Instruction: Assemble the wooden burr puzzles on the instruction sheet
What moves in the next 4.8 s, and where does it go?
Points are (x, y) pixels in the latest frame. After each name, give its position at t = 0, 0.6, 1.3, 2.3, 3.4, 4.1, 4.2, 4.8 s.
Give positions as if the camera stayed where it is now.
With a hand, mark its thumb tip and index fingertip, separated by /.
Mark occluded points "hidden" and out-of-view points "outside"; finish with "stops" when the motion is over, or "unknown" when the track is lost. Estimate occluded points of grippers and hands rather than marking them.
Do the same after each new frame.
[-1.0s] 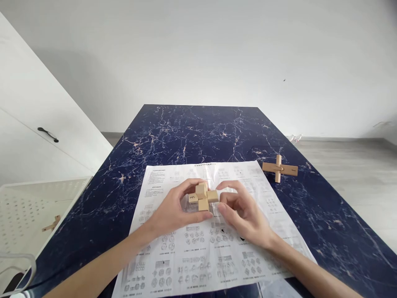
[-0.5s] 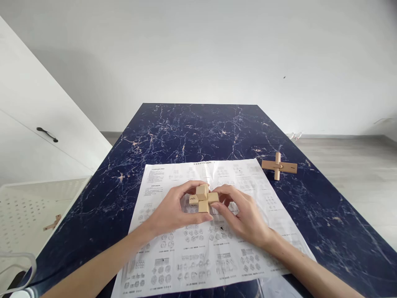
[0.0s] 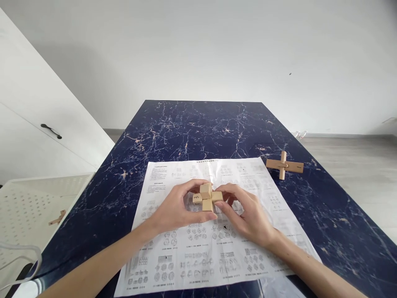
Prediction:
light notched wooden block: (207, 198) (207, 195) (204, 192) (200, 186) (208, 200) (210, 203) (209, 203) (208, 199)
light notched wooden block: (207, 195) (206, 192) (203, 189) (200, 183) (205, 199) (204, 202) (205, 203) (210, 196)
light notched wooden block: (208, 197) (207, 195) (205, 193) (203, 187) (211, 199) (213, 201) (213, 201) (210, 204)
left hand: (217, 218)/(215, 190) (220, 214)/(215, 189) (216, 206)/(211, 187) (207, 193)/(208, 184) (219, 226)/(217, 187) (225, 232)/(214, 194) (224, 232)/(215, 193) (223, 223)/(216, 194)
right hand: (218, 201)/(215, 196) (217, 200)/(215, 193) (219, 196)/(216, 189) (219, 200)/(218, 189) (214, 206)/(210, 210) (214, 210)/(214, 210) (213, 209)/(214, 210) (215, 208)/(222, 209)

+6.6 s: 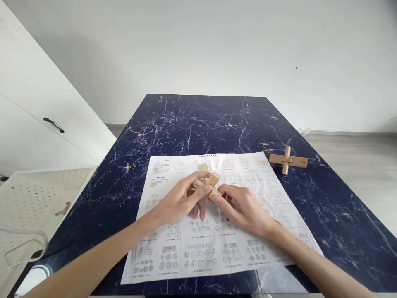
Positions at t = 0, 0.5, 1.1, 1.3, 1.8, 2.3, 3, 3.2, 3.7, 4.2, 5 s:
light notched wooden block: (207, 177) (209, 181) (197, 176) (200, 174) (150, 166) (140, 173) stops
light notched wooden block: (210, 181) (212, 188) (204, 174) (204, 174) (154, 165) (147, 170) stops
light notched wooden block: (212, 192) (224, 173) (211, 173) (211, 174) (159, 164) (153, 166) stops
brown slotted wooden slat marked 1: (288, 161) (288, 161) (288, 161) (288, 161) (288, 161) (289, 163) (283, 158) (266, 163) (204, 181) (205, 185) (209, 186)
brown slotted wooden slat marked 2: (286, 162) (286, 162) (286, 162) (286, 162) (286, 162) (287, 164) (283, 160) (266, 165) (204, 187) (206, 191) (202, 196)
brown slotted wooden slat marked 3: (287, 156) (287, 156) (287, 156) (287, 156) (287, 156) (289, 157) (283, 153) (264, 156) (201, 177) (203, 181) (201, 183)
left hand: (213, 185)/(215, 176) (211, 190)/(216, 179) (205, 184)/(202, 165) (221, 194)/(214, 164) (170, 169)/(160, 157) (142, 215)/(122, 188) (126, 222)/(115, 202) (150, 227)/(145, 204) (212, 217)/(208, 166) (214, 216)/(209, 172) (207, 219)/(210, 169)
right hand: (213, 196)/(220, 206) (231, 170)/(234, 192) (222, 183)/(212, 179) (227, 176)/(219, 177) (227, 180)/(219, 182) (291, 172)/(294, 154) (305, 161)/(295, 154) (292, 167)/(280, 160) (221, 185)/(214, 181) (220, 187)/(218, 185) (214, 197)/(212, 200)

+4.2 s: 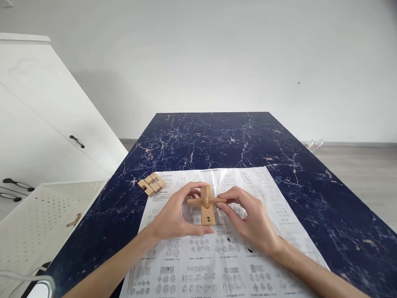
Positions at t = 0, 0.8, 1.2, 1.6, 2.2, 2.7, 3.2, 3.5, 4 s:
brown slotted wooden slat marked 1: (207, 201) (209, 203) (211, 205) (212, 204) (210, 199) (212, 203) (211, 217) (211, 216) (221, 226)
brown slotted wooden slat marked 2: (207, 208) (203, 213) (204, 214) (206, 214) (207, 211) (207, 211) (207, 205) (210, 217) (221, 223)
brown slotted wooden slat marked 3: (205, 197) (201, 199) (202, 207) (202, 207) (198, 205) (200, 203) (201, 201) (197, 208) (204, 207)
left hand: (214, 235)/(209, 188) (203, 237)/(210, 185) (202, 251)/(211, 190) (208, 252)/(215, 191) (211, 239)/(209, 186) (212, 235)/(210, 186) (216, 228)/(210, 187) (210, 238)/(213, 194) (206, 208)/(204, 210)
right hand: (220, 204)/(218, 202) (212, 214)/(211, 217) (217, 216)/(218, 220) (219, 216)/(220, 220) (217, 205)/(214, 213) (215, 207)/(212, 202) (217, 218)/(213, 218) (220, 206)/(215, 215) (228, 205)/(226, 219)

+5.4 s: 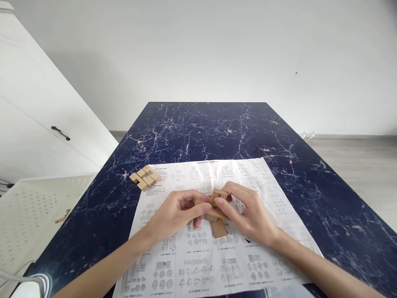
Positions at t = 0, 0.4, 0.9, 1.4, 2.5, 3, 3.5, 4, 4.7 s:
brown slotted wooden slat marked 1: (217, 222) (217, 222) (217, 222) (217, 222) (217, 222) (219, 222) (215, 228) (147, 237) (128, 228)
brown slotted wooden slat marked 2: (213, 211) (213, 211) (210, 209) (210, 210) (201, 226) (208, 232) (208, 238) (139, 251) (121, 239)
brown slotted wooden slat marked 3: (220, 202) (226, 205) (224, 205) (224, 207) (236, 215) (233, 213) (219, 219) (155, 224) (136, 212)
left hand: (212, 205)/(215, 207) (216, 208)/(220, 208) (218, 211)/(222, 210) (219, 211)/(223, 209) (202, 203)/(199, 196) (229, 222)/(218, 197) (228, 234)/(221, 217) (161, 237)/(159, 219) (140, 223)/(131, 195)
right hand: (216, 199)/(223, 210) (224, 195)/(226, 206) (225, 198)/(223, 206) (225, 200)/(222, 208) (226, 191)/(244, 208) (258, 226)/(262, 237) (264, 237)/(263, 244) (264, 239)/(263, 247) (266, 241)/(263, 248)

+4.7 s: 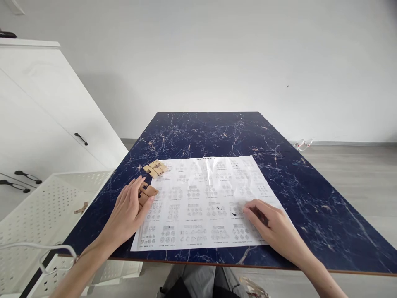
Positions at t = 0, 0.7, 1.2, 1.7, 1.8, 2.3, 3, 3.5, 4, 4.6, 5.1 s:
light notched wooden block: (151, 171) (151, 171) (151, 171) (151, 171) (151, 171) (154, 169) (177, 170) (200, 176) (198, 176) (193, 179) (189, 169)
light notched wooden block: (156, 168) (156, 168) (156, 168) (156, 168) (156, 168) (158, 167) (181, 169) (205, 174) stops
light notched wooden block: (161, 166) (161, 166) (161, 166) (161, 166) (161, 166) (163, 165) (186, 167) (211, 174) stops
brown slotted wooden slat marked 1: (144, 199) (142, 187) stops
brown slotted wooden slat marked 2: (139, 206) (136, 195) stops
brown slotted wooden slat marked 3: (149, 190) (149, 180) stops
left hand: (152, 199)/(145, 178) (179, 171)/(181, 161) (186, 145)/(183, 140) (163, 170)/(148, 156) (163, 174)/(147, 158) (165, 171)/(155, 156) (187, 174)/(183, 161) (210, 185)/(206, 165) (202, 185)/(199, 166) (203, 188)/(193, 178) (195, 168)/(193, 172)
right hand: (245, 209)/(245, 217) (226, 200)/(226, 206) (219, 150)/(220, 141) (222, 158)/(220, 155) (222, 159)/(219, 155) (222, 159)/(219, 157) (221, 159)/(219, 157) (221, 159)/(218, 157) (213, 166)/(211, 165) stops

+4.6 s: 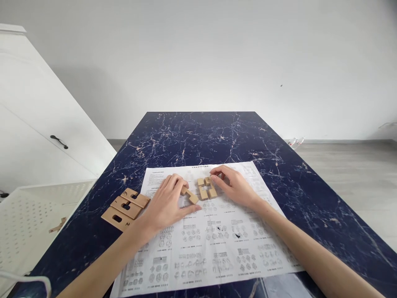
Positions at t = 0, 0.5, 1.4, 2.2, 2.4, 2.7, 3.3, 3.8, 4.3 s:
light notched wooden block: (190, 195) (185, 184) (181, 181) (179, 179) (178, 178) (180, 177) (183, 178) (186, 180) (188, 185)
light notched wooden block: (211, 188) (211, 188) (211, 188) (211, 188) (211, 188) (211, 188) (211, 188) (221, 178) (214, 172)
left hand: (202, 205)/(189, 192) (192, 183)/(190, 186) (186, 176)/(184, 171) (181, 174)/(182, 167) (180, 174)/(180, 165) (186, 179)/(179, 163) (194, 188)/(184, 165) (197, 192)/(188, 169) (199, 195)/(191, 172)
right hand: (213, 176)/(211, 177) (213, 176)/(211, 177) (212, 178)/(211, 178) (212, 181)/(210, 177) (212, 181)/(210, 177) (212, 184)/(208, 177) (211, 199)/(206, 179) (211, 186)/(217, 179) (215, 174)/(209, 179)

